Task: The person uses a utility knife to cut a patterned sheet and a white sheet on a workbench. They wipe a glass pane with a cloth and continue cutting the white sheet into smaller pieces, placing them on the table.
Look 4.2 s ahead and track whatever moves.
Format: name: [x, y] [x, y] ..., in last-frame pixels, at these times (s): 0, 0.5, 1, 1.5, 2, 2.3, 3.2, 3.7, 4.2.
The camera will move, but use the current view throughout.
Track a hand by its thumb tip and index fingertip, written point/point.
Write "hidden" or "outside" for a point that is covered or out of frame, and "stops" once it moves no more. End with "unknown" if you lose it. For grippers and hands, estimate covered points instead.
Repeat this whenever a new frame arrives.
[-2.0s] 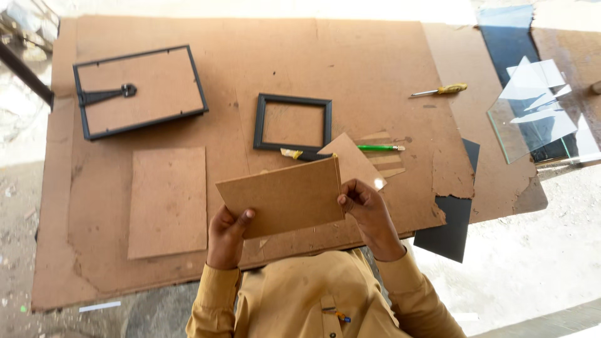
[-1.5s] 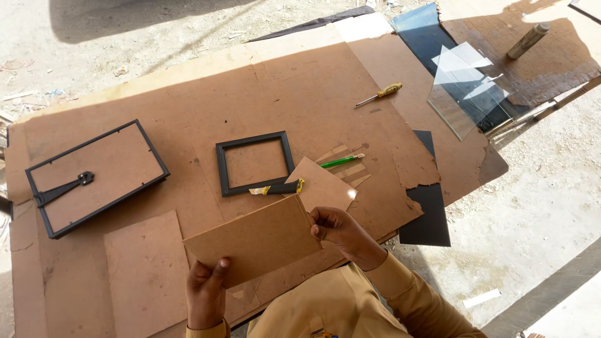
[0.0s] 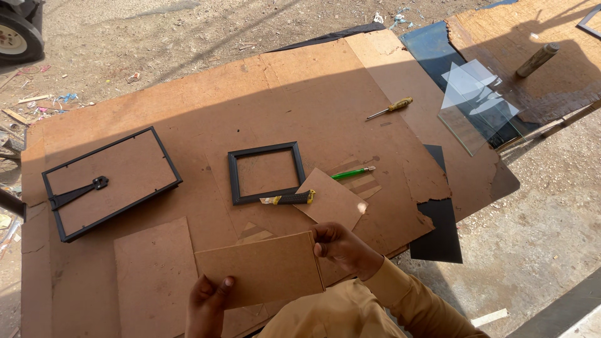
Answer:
brown hardboard panel: [260, 269] [259, 266] [260, 271] [263, 253] [235, 268] [243, 260] [258, 264] [264, 262] [270, 268]
black and yellow utility knife: [288, 198] [288, 198] [288, 198] [288, 198] [288, 198] [288, 198] [259, 194] [288, 228] [290, 252]
left hand: [228, 277]/[228, 267] [228, 278]/[228, 269] [227, 278]/[228, 266] [216, 273]/[217, 263] [173, 310]/[195, 279] [202, 305]/[203, 280] [242, 267]/[243, 264] [248, 259]/[251, 260] [258, 267]/[258, 263]
right hand: [316, 248]/[314, 251] [307, 230]/[311, 233] [314, 233]/[311, 239] [308, 225]/[294, 223] [293, 266]/[283, 266] [291, 240]/[284, 234] [273, 206]/[273, 189] [293, 232]/[295, 240] [296, 262]/[288, 241]

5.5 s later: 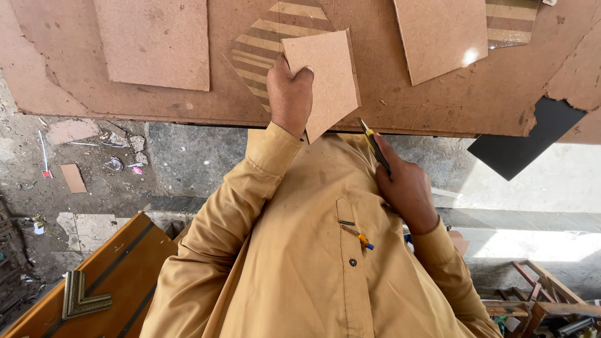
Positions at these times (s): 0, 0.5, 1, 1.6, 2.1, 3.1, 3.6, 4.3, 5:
brown hardboard panel: [325, 81] [323, 82] [321, 81] [322, 81] [326, 83] [93, 57] [210, 74] [224, 67] [128, 5]
black and yellow utility knife: [376, 148] [360, 68] [353, 68] [355, 85] [379, 147] [462, 39] stops
clear glass pane: [270, 49] [270, 49] [270, 49] [270, 49] [270, 49] [270, 49] [270, 49] [195, 43] [164, 5]
left hand: [308, 70]/[307, 61] [307, 71]/[307, 60] [308, 71]/[308, 57] [308, 70]/[308, 57] [310, 71]/[311, 57] [73, 80]/[74, 66] [167, 79]/[176, 72] [176, 72]/[169, 61] [115, 40]/[110, 31]
right hand: [380, 161]/[383, 126] [361, 91]/[370, 57] [359, 93]/[363, 57] [360, 112]/[365, 75] [383, 163]/[387, 129] [301, 143]/[301, 131] [293, 41]/[294, 21] [257, 28]/[267, 23] [358, 66]/[380, 44]

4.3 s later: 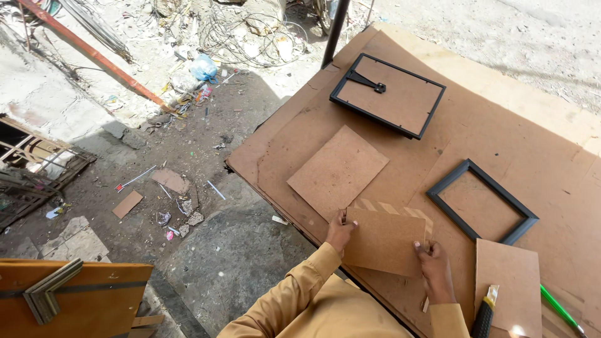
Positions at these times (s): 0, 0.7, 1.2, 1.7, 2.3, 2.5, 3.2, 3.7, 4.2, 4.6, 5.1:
brown hardboard panel: [383, 241] [364, 186] [398, 188] [398, 188] [385, 126] stops
brown hardboard panel: [508, 286] [508, 286] outside outside outside stops
clear glass pane: [393, 223] [391, 201] [390, 186] [391, 182] [384, 170] [402, 186] outside outside outside outside outside
left hand: [356, 220]/[355, 214] [334, 184]/[336, 180] [355, 191]/[357, 186] [362, 187]/[359, 183] [344, 157]/[347, 150] [367, 171]/[367, 160] outside outside outside outside outside
right hand: [415, 242]/[418, 244] [474, 313]/[494, 313] outside outside outside outside outside outside outside outside outside

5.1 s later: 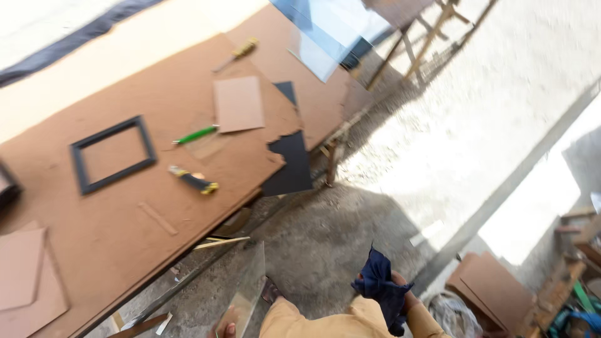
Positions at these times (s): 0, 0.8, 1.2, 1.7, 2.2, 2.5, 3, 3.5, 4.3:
clear glass pane: [244, 291] [82, 278] [85, 264] [87, 256] [43, 287] [60, 286] [14, 287] outside [24, 288]
dark blue cloth: [381, 286] [78, 269] [74, 273] [73, 272] [99, 262] [165, 213] [97, 245] [93, 262] [133, 209]
left hand: [233, 306]/[231, 294] [80, 309]/[75, 292] [69, 288]/[69, 275] [51, 270]/[54, 253] [49, 273]/[50, 256] [15, 296]/[32, 278] outside [9, 274]/[9, 259] outside
right hand: [377, 258]/[364, 261] [80, 284]/[56, 262] [82, 276]/[67, 265] [81, 272]/[67, 263] [115, 253]/[108, 246] [157, 197]/[159, 189] [76, 244]/[81, 235] [82, 259]/[71, 252] [108, 200]/[108, 195]

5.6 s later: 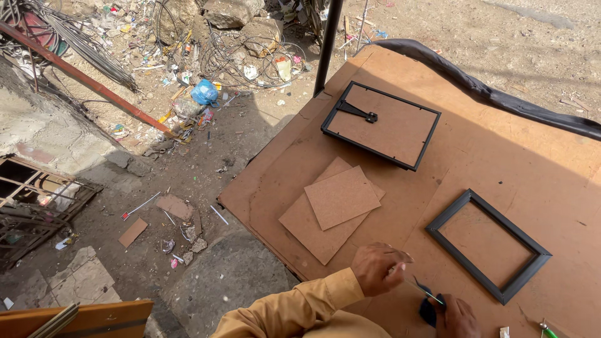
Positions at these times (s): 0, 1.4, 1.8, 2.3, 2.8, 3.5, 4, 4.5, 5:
clear glass pane: [413, 280] [399, 248] [402, 254] [424, 244] [426, 249] [416, 254] [408, 249] [402, 234] [379, 234]
dark blue cloth: [431, 308] [433, 277] [427, 283] [495, 298] [453, 271] [434, 292] [452, 272] [389, 227] [409, 244]
left hand: [396, 259]/[403, 259] [423, 257]/[430, 242] [425, 267]/[440, 259] [405, 220]/[421, 220] [439, 259]/[441, 233] [433, 266]/[443, 260] [395, 227]/[398, 214] [380, 216]/[388, 207] [365, 217]/[372, 206]
right hand: [430, 288]/[440, 285] [446, 276]/[448, 259] [422, 285]/[428, 272] [485, 298]/[499, 289] [433, 271]/[441, 262] [439, 290]/[440, 283] [475, 264]/[476, 254] [387, 242]/[394, 221] [380, 254]/[388, 234]

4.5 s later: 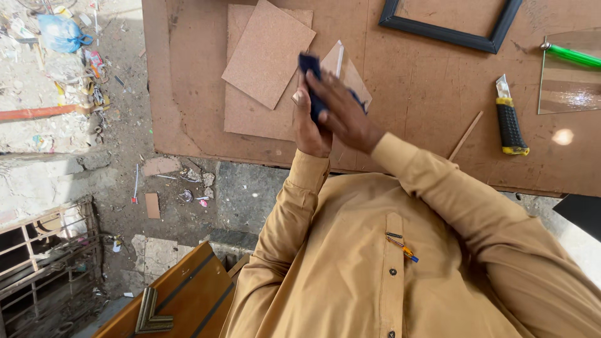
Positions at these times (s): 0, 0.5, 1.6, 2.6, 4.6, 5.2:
clear glass pane: [338, 86] [316, 104] [316, 104] [360, 111] [284, 109] [200, 158]
dark blue cloth: [321, 86] [358, 83] [371, 91] [413, 101] outside [468, 131]
sheet with one black and one white side: [579, 216] [579, 216] [579, 216] [579, 216] outside [384, 115]
left hand: [297, 91]/[306, 61] [282, 106]/[290, 73] [286, 103]/[291, 71] [385, 111]/[374, 69] [238, 112]/[237, 92] [153, 192]/[152, 170]
right hand: [329, 107]/[323, 73] [334, 119]/[329, 90] [345, 117]/[342, 83] [383, 122]/[379, 95] outside [438, 144]/[424, 132]

